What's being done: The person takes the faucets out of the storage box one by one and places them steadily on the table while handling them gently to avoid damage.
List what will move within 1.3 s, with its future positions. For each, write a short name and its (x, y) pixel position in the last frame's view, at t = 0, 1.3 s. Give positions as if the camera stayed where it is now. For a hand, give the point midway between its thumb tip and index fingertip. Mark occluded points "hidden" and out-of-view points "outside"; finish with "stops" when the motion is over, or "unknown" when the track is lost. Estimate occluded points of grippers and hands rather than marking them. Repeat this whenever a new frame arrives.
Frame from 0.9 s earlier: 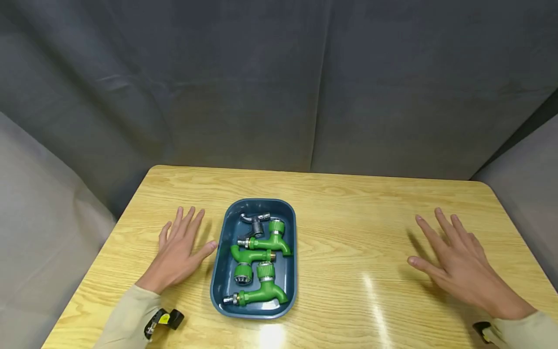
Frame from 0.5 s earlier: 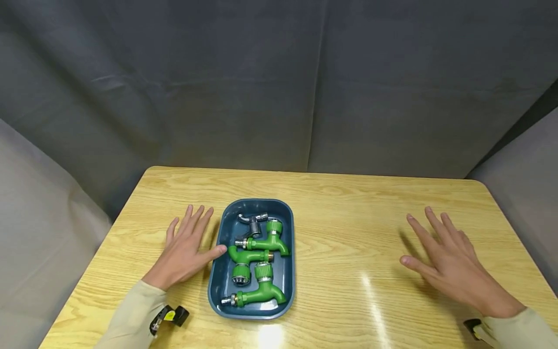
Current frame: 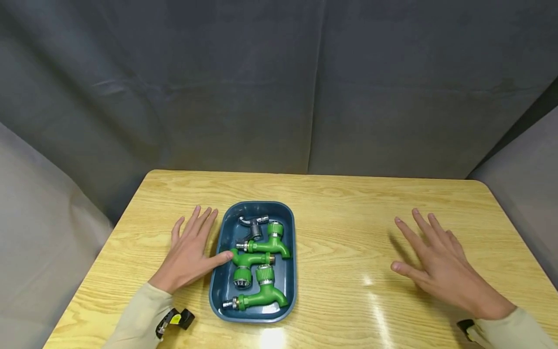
right hand: (401, 239) (366, 238)

